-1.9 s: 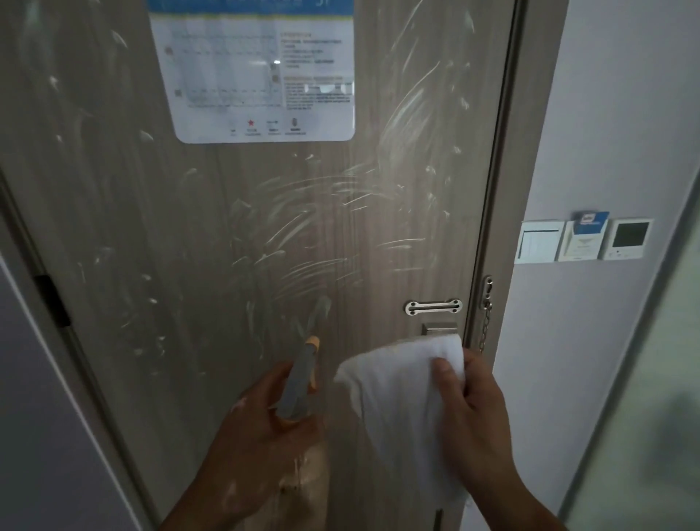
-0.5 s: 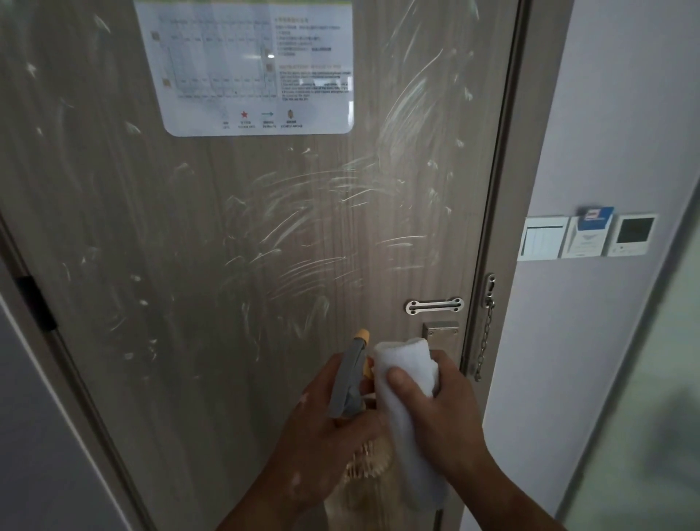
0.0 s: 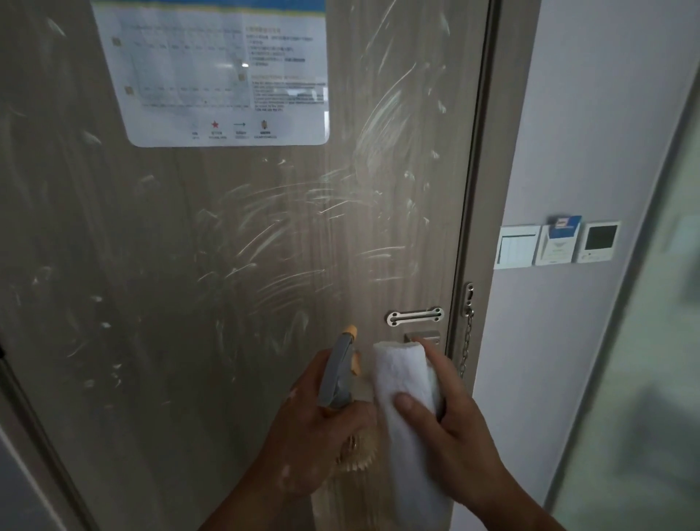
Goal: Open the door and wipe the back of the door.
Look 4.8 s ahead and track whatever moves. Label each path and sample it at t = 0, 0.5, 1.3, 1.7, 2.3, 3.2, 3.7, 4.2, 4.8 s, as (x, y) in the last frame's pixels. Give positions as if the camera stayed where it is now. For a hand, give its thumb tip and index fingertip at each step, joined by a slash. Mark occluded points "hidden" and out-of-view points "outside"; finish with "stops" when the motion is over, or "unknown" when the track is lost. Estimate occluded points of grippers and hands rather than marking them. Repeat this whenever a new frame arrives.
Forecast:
amber spray bottle with grey trigger head: (348, 449) (419, 255) (438, 148) (420, 73) (403, 19) (366, 30) (344, 49) (299, 77) (324, 97)
white cleaning cloth: (409, 422) (474, 244) (489, 90) (488, 6) outside outside outside outside outside
left hand: (376, 408)/(366, 354) (446, 214)/(436, 196) (465, 99)/(468, 86) (458, 11)/(452, 5) outside outside outside (327, 10)/(322, 9) (353, 38)/(349, 34)
right hand: (401, 398)/(411, 337) (479, 211)/(485, 176) (499, 46)/(499, 18) outside outside outside outside outside outside

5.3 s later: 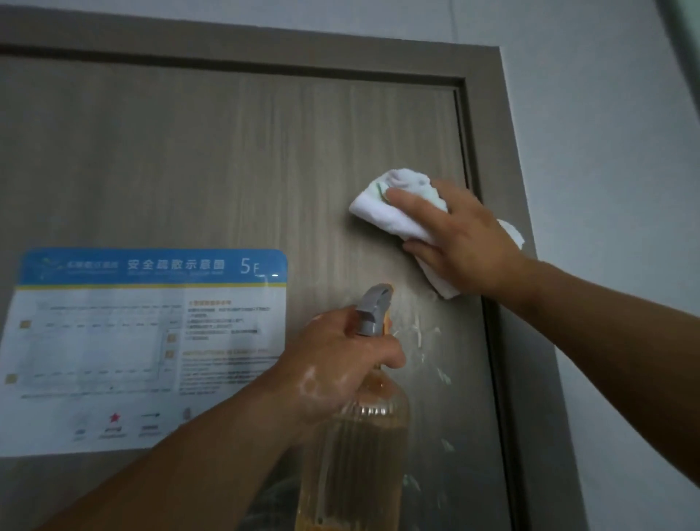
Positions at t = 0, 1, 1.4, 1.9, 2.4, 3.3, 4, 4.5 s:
amber spray bottle with grey trigger head: (361, 427) (356, 484) outside outside outside outside outside outside
white cleaning cloth: (418, 222) (433, 313) (438, 394) (426, 299) (416, 250) (385, 314) (381, 262) (356, 260)
left hand: (405, 353)/(401, 343) (399, 399)/(397, 406) (391, 459)/(388, 468) (373, 445)/(375, 443) (373, 448)/(369, 454) (340, 441)/(328, 448) (324, 445)/(320, 440) (283, 445)/(278, 443)
right hand: (404, 241)/(394, 191) (429, 345)/(417, 297) (424, 428)/(414, 375) (414, 323)/(417, 275) (402, 258)/(405, 216) (375, 339)/(375, 288) (371, 280)/(366, 235) (345, 274)/(336, 224)

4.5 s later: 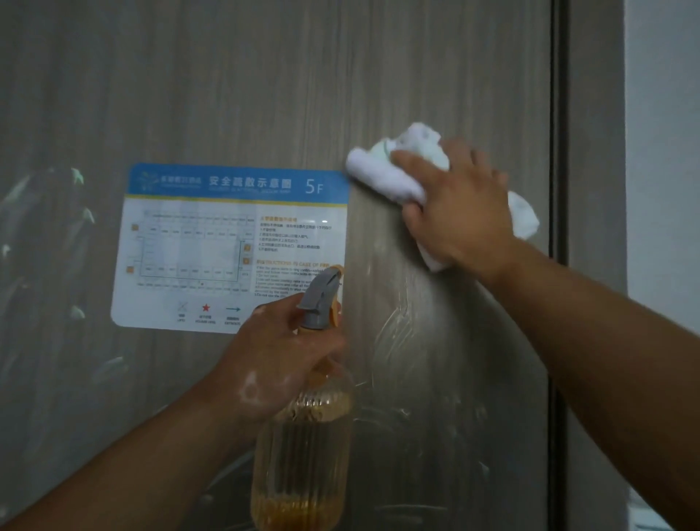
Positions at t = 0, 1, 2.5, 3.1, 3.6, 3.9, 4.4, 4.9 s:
amber spray bottle with grey trigger head: (308, 407) (300, 437) outside outside outside outside outside outside
white cleaning cloth: (418, 184) (400, 258) (471, 260) (474, 316) (466, 379) (480, 294) outside (493, 303)
left hand: (344, 337)/(339, 336) (338, 368)/(328, 364) (464, 517)/(457, 489) outside outside outside outside outside
right hand: (406, 198)/(400, 146) (391, 293)/(377, 244) (469, 287)/(467, 247) (471, 341)/(475, 297) (452, 402)/(460, 358) (476, 319)/(480, 278) outside/(451, 527) (477, 324)/(491, 284)

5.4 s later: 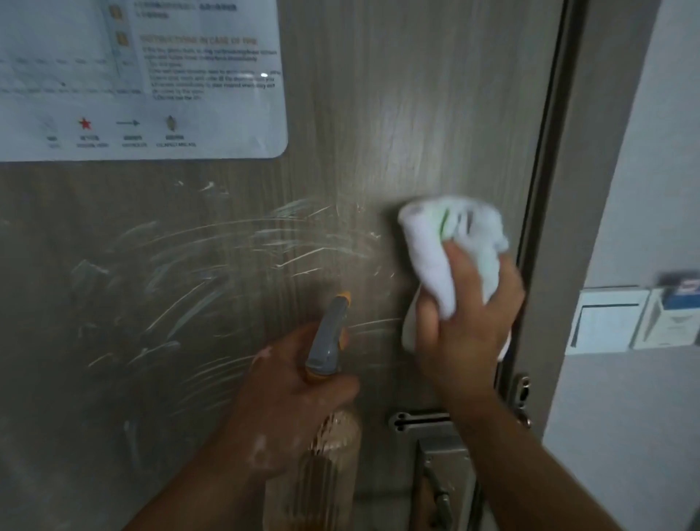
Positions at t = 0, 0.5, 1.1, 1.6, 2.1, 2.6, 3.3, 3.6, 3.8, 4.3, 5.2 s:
amber spray bottle with grey trigger head: (317, 434) (283, 425) (304, 409) (279, 402) (251, 393) (248, 399) (191, 413) (162, 430) (169, 436) (159, 461) (147, 431)
white cleaning cloth: (453, 263) (420, 213) (434, 121) (391, 283) (365, 194) (357, 88) (310, 179) (318, 307) (295, 224) (321, 311) (357, 153)
left hand: (351, 381)/(353, 353) (325, 378)/(327, 340) (350, 361)/(338, 337) (319, 346)/(318, 333) (292, 340)/(287, 309) (283, 346)/(280, 316) (233, 354)/(223, 324) (205, 369)/(207, 328) (213, 375)/(215, 333) (206, 399)/(209, 351) (196, 385)/(207, 322)
right hand: (433, 285)/(452, 243) (397, 237)/(419, 190) (414, 151)/(428, 95) (375, 308)/(381, 261) (368, 221)/(364, 169) (349, 127)/(345, 52) (307, 205)/(296, 154) (309, 331)/(290, 287) (291, 252)/(272, 198) (313, 336)/(299, 290) (345, 181)/(340, 116)

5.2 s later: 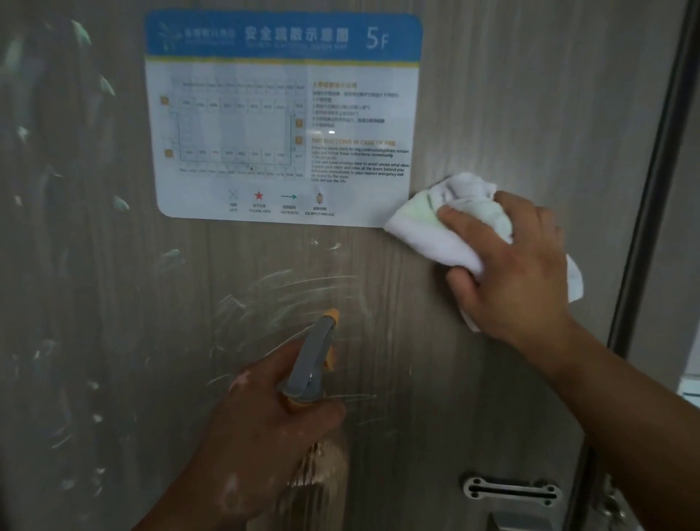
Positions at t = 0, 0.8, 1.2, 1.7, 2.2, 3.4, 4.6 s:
amber spray bottle with grey trigger head: (304, 449) (371, 462) (425, 445) (433, 484) (435, 515) (360, 516) outside
white cleaning cloth: (465, 230) (453, 292) (458, 300) (485, 369) (496, 400) (497, 291) (458, 292)
left hand: (341, 416)/(347, 362) (418, 414)/(416, 361) (463, 396)/(473, 340) (486, 435)/(482, 380) (487, 478)/(506, 406) (404, 473)/(408, 423) (333, 517)/(340, 468)
right hand: (452, 251)/(453, 200) (443, 316)/(444, 267) (435, 326)/(450, 272) (477, 362)/(485, 318) (478, 402)/(483, 333) (473, 309)/(486, 267) (442, 303)/(456, 264)

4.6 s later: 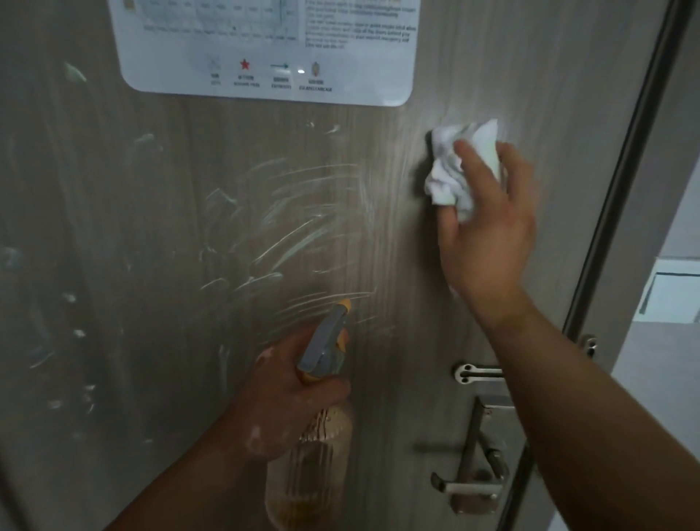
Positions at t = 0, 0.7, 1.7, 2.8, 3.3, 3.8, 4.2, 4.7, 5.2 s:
amber spray bottle with grey trigger head: (314, 425) (286, 392) (292, 325) (211, 282) (182, 275) (135, 301) (128, 324) (94, 341) (96, 344)
white cleaning cloth: (463, 175) (461, 152) (460, 151) (369, 148) (339, 154) (279, 148) (286, 178) (246, 206) (233, 214)
left hand: (345, 387)/(348, 347) (325, 354)/(326, 322) (324, 276)/(323, 243) (251, 245)/(254, 224) (219, 235)/(228, 206) (183, 264)/(190, 233) (178, 292)/(184, 248) (152, 300)/(153, 255) (153, 299)/(145, 263)
right hand: (446, 190)/(462, 143) (444, 166)/(467, 126) (445, 170)/(463, 124) (361, 171)/(366, 128) (333, 187)/(332, 130) (284, 172)/(272, 127) (298, 211)/(269, 160) (266, 241)/(223, 187) (238, 248)/(217, 199)

